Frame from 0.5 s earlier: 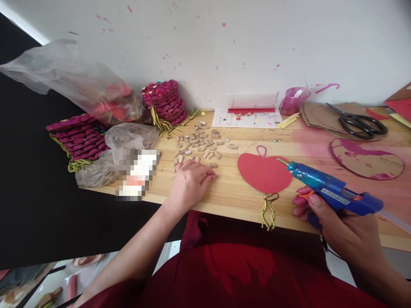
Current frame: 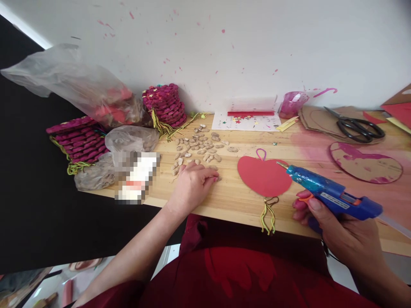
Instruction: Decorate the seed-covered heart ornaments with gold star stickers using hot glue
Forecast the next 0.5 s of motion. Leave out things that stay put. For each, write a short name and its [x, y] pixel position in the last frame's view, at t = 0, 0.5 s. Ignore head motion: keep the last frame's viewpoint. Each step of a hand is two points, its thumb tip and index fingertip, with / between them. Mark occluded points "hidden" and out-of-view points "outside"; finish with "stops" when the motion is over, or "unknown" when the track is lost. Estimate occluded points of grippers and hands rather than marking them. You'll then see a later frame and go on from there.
left hand: [215, 176]/[218, 178] [186, 156]/[192, 154]

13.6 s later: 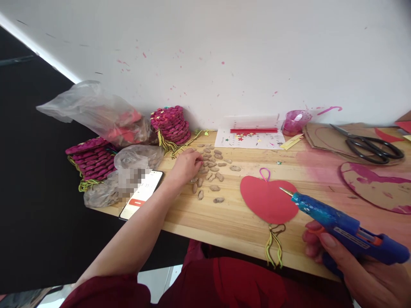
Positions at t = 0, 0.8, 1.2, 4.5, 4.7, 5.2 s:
right hand: [315, 234]/[308, 235] [315, 232]/[308, 236] [314, 231]/[308, 235] [317, 232]/[310, 229] [318, 231]/[310, 228] [316, 230]/[308, 226]

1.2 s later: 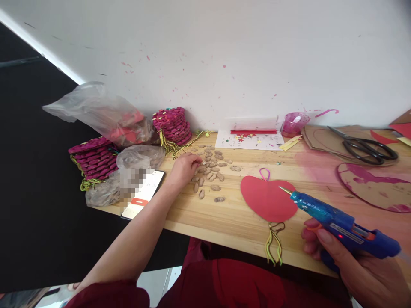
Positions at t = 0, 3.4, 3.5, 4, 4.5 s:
right hand: [313, 229]/[307, 233] [316, 229]/[309, 227] stops

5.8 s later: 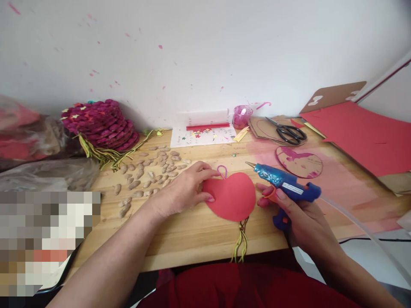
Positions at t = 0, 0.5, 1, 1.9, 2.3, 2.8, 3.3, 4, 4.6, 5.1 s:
blue hot glue gun: [286, 184] [289, 192] [284, 188] [279, 188] [277, 188] [277, 189] [274, 180] [263, 186] stops
pale peanut shell: [195, 169] [195, 169] [195, 169] [198, 170] [196, 170] [198, 171] [215, 172] stops
left hand: [211, 196]/[222, 177] [203, 171]/[202, 173] [189, 158]/[185, 168] [194, 168]/[195, 169] [193, 168]/[194, 170] [192, 171]/[194, 170] [214, 174]/[211, 171] [216, 172]/[213, 174] stops
right hand: [272, 191]/[261, 193] [277, 196]/[268, 201] [272, 196]/[268, 210] [267, 194]/[270, 212] [266, 195]/[261, 202] [268, 194]/[267, 210] [263, 188]/[256, 203] [255, 195]/[250, 206] stops

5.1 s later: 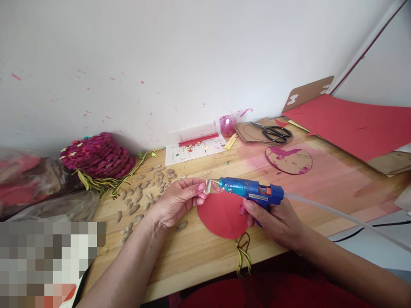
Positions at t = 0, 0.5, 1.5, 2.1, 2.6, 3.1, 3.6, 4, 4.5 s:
blue hot glue gun: [252, 191] [252, 190] [251, 198] [249, 200] [250, 199] [247, 197] [259, 185] stops
pale peanut shell: [208, 187] [208, 186] [204, 181] [205, 181] [203, 180] [203, 181] [215, 196] stops
left hand: [207, 186]/[206, 187] [207, 186]/[207, 187] [202, 181]/[201, 185] [203, 181]/[202, 187] [201, 180]/[201, 185] [202, 180]/[201, 185] [212, 199]/[217, 197] stops
right hand: [245, 201]/[243, 212] [246, 200]/[246, 213] [245, 210]/[246, 219] [243, 212]/[248, 223] [244, 210]/[249, 223] [243, 207]/[250, 221] [251, 191]/[249, 202] [251, 191]/[250, 205] [251, 191]/[253, 205]

